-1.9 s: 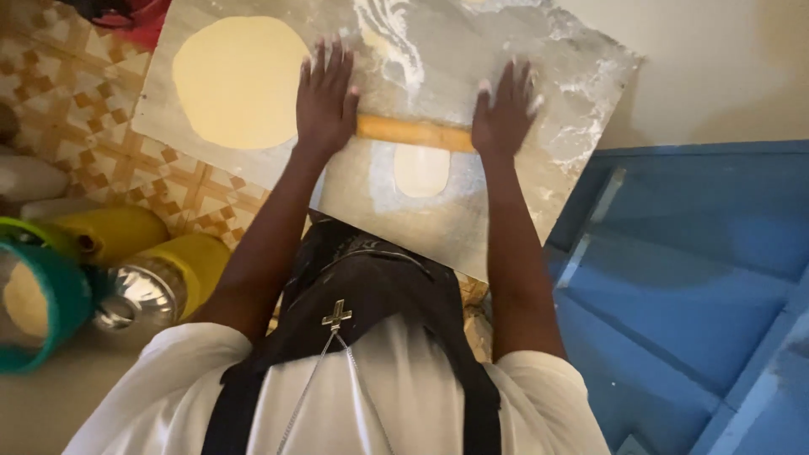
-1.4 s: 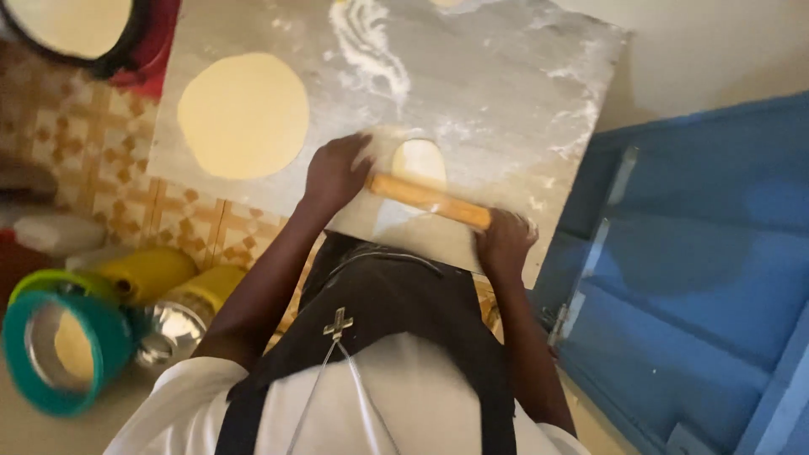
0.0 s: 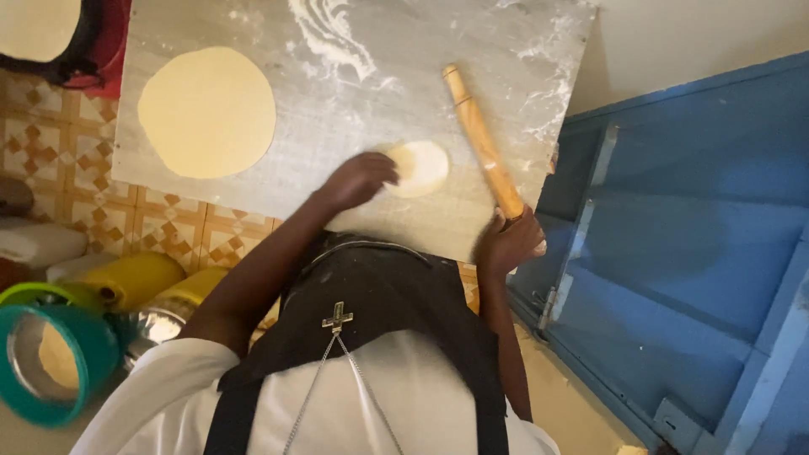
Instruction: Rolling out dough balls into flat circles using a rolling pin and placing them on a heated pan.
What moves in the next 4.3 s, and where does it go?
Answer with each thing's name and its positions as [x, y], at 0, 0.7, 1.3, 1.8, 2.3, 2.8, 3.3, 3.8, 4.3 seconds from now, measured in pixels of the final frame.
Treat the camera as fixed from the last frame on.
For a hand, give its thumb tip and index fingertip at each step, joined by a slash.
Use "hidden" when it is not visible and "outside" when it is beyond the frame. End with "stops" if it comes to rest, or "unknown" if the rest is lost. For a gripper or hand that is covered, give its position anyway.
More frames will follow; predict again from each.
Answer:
wooden rolling pin: [487, 154] [454, 154] [361, 170] [366, 164] [364, 178] [358, 182] [366, 149] [362, 162] [365, 179]
small dough round: [416, 168] [394, 180] [378, 161] stops
left hand: [387, 185]/[396, 182] [380, 164]/[375, 152] [314, 153]/[320, 126] [319, 150]/[313, 108] [315, 188]/[308, 136] [309, 189]/[299, 151] [322, 143]/[314, 102] [316, 163]/[310, 124] [317, 180]/[314, 137]
right hand: [501, 212]/[526, 208] [478, 212]/[502, 200] [415, 188]/[440, 158] [421, 173]/[450, 147] [409, 207]/[440, 170] [397, 222]/[432, 188] [415, 162]/[443, 133] [409, 192]/[434, 157] [407, 209]/[431, 180]

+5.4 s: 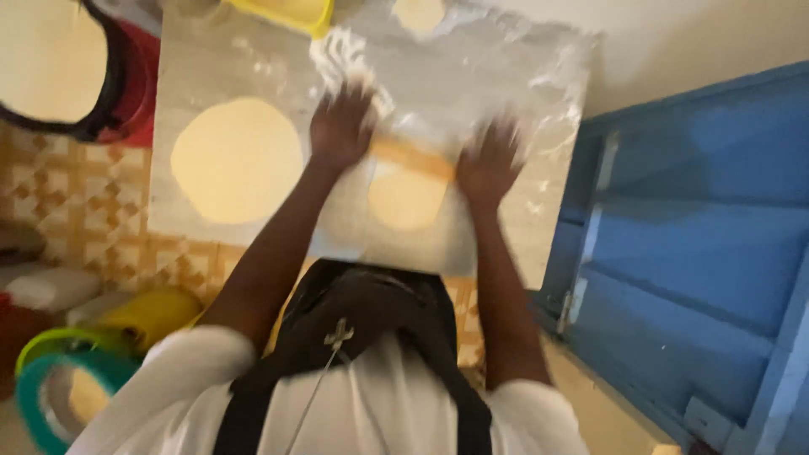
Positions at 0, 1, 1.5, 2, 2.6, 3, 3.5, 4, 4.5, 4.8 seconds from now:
wooden rolling pin: [413, 158] [386, 250] [393, 245] [505, 271] [483, 177] [484, 180] [498, 168] [453, 175] [416, 175] [421, 170]
small dough round: [407, 190] [407, 190] [407, 190] [409, 222] [375, 214] [296, 113] [424, 179] [399, 197] stops
left hand: [375, 123]/[373, 90] [336, 262]/[335, 227] [340, 235]/[339, 205] [417, 200]/[421, 165] [355, 188]/[347, 188] [335, 125]/[323, 135] [420, 221]/[425, 218] [94, 144]/[80, 144] [90, 135]/[50, 95] [19, 104]/[24, 91]
right hand: [464, 148]/[494, 120] [426, 284]/[445, 259] [427, 268]/[445, 246] [509, 308]/[538, 307] [501, 228]/[525, 222] [497, 237]/[516, 228] [507, 221]/[535, 219] [455, 226]/[478, 230] [409, 225]/[442, 232] [418, 221]/[439, 229]

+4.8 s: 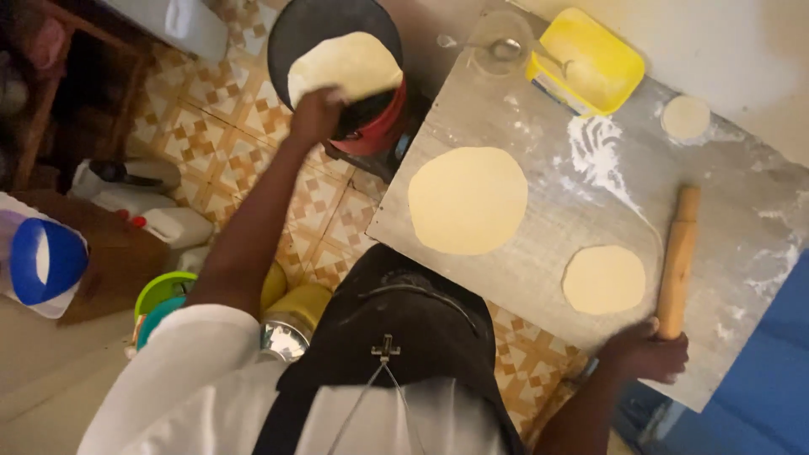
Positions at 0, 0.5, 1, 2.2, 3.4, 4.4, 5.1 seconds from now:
wooden rolling pin: [675, 274] [677, 272] [674, 266] [677, 263] [605, 276] [633, 323] [629, 317]
large partly cooked flatbread: [345, 70] [326, 56] [329, 54] [351, 51] hidden hidden hidden
left hand: [340, 100]/[340, 88] [283, 54]/[285, 38] [345, 74]/[337, 48] [348, 14]/outside [579, 306]/[579, 277] [583, 343]/[565, 310] [579, 347]/[569, 318]
right hand: [656, 321]/[676, 336] [661, 316]/[675, 332] [659, 315]/[672, 327] [657, 309]/[676, 320] [658, 301]/[673, 277] [687, 335]/[709, 301] [684, 336]/[699, 303]

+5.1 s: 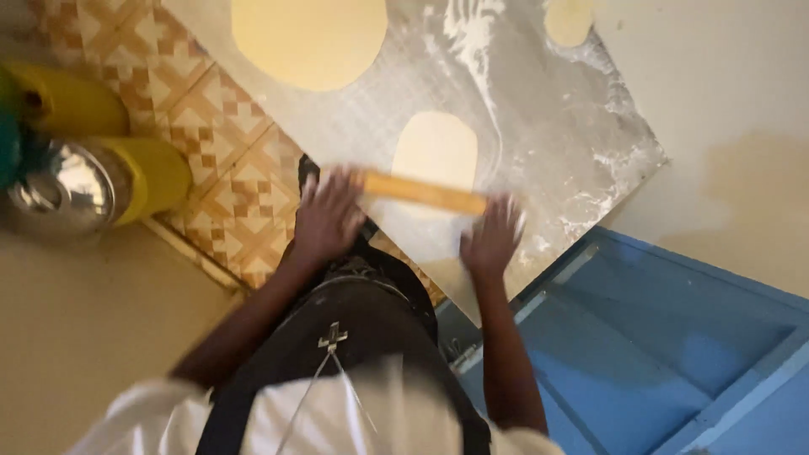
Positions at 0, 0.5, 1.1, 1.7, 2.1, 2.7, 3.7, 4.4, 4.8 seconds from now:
wooden rolling pin: [423, 193] [426, 119] [428, 136] [421, 191] [430, 191] [478, 246] [538, 248] [529, 241] [446, 208]
small dough round: [435, 161] [435, 161] [435, 161] [435, 161] [435, 161] [435, 161] [441, 38] [447, 185] [447, 185]
left hand: [363, 214]/[361, 176] [377, 79]/[359, 32] [387, 125]/[373, 81] [373, 190]/[362, 147] [387, 177]/[377, 136] [387, 152]/[388, 121] [468, 72]/[452, 60] [410, 162]/[418, 156] [406, 189]/[412, 149]
right hand: [469, 227]/[495, 198] [495, 83]/[530, 53] [482, 138]/[509, 111] [480, 206]/[505, 180] [491, 186]/[508, 162] [491, 305]/[497, 306] [511, 301]/[529, 309] [506, 297]/[527, 305] [482, 243]/[508, 222]

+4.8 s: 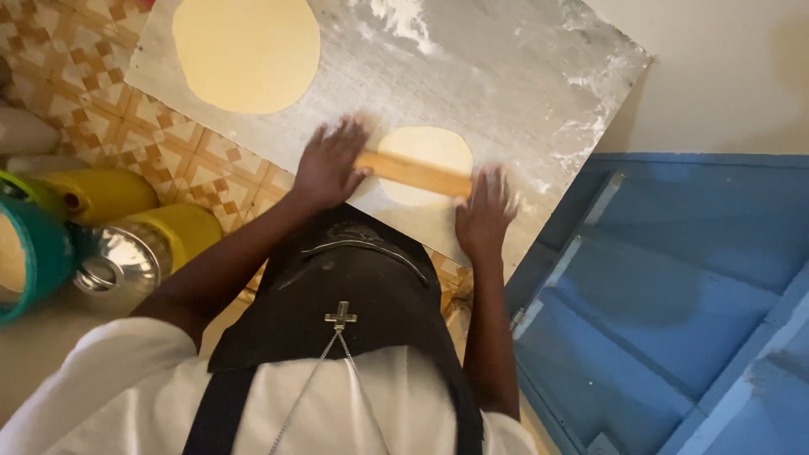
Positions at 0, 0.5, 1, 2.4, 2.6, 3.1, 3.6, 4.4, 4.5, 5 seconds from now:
wooden rolling pin: [415, 174] [410, 192] [415, 145] [411, 155] [412, 148] [406, 190] [402, 203] [387, 87] [391, 106] [413, 99]
left hand: [370, 168]/[365, 129] [364, 211]/[355, 172] [366, 135]/[359, 93] [357, 177]/[353, 139] [358, 139]/[356, 124] [360, 196]/[350, 158] [357, 223]/[351, 186] [321, 40]/[305, 3] [339, 89]/[313, 48] [359, 73]/[352, 35]
right hand: [460, 197]/[483, 170] [453, 228]/[479, 197] [464, 153]/[492, 115] [457, 186]/[485, 156] [478, 151]/[495, 126] [452, 208]/[476, 175] [457, 223]/[466, 200] [449, 9]/outside [457, 83]/[479, 26] [476, 76]/[503, 33]

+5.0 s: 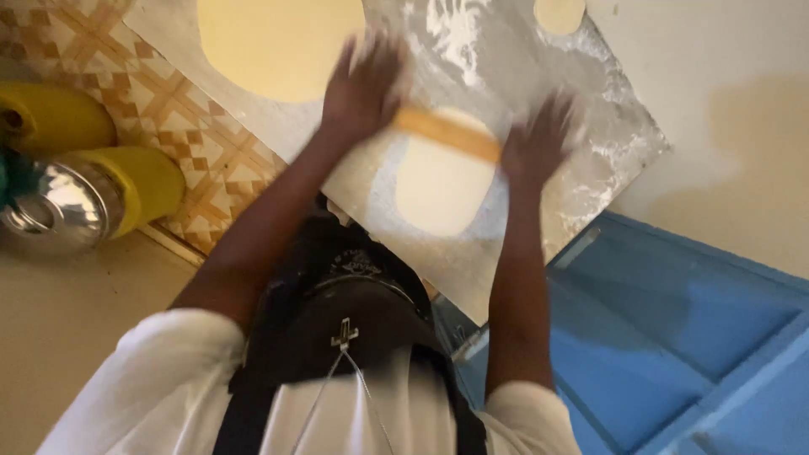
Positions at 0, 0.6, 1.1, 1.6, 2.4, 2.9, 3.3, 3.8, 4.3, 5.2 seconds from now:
wooden rolling pin: [447, 133] [428, 203] [413, 251] [468, 292] [559, 306] [568, 307] [565, 296] [567, 281] [570, 292] [411, 115]
small dough round: [445, 173] [445, 173] [445, 173] [445, 180] [433, 166] [538, 97] [488, 248] [441, 222] [441, 230] [384, 153]
left hand: [402, 95]/[405, 53] [371, 202]/[370, 179] [372, 244]/[373, 201] [463, 156]/[453, 127] [418, 161]/[437, 138] [541, 151]/[549, 125] [454, 229]/[457, 230] [438, 186]/[444, 157] [461, 193]/[457, 167] outside
right hand: [513, 124]/[553, 94] [487, 230]/[504, 212] [456, 281]/[466, 263] [466, 344]/[486, 340] [501, 333]/[515, 338] [508, 332]/[520, 337] [509, 323]/[520, 328] [506, 312]/[522, 318] [511, 322]/[523, 327] [378, 186]/[406, 188]

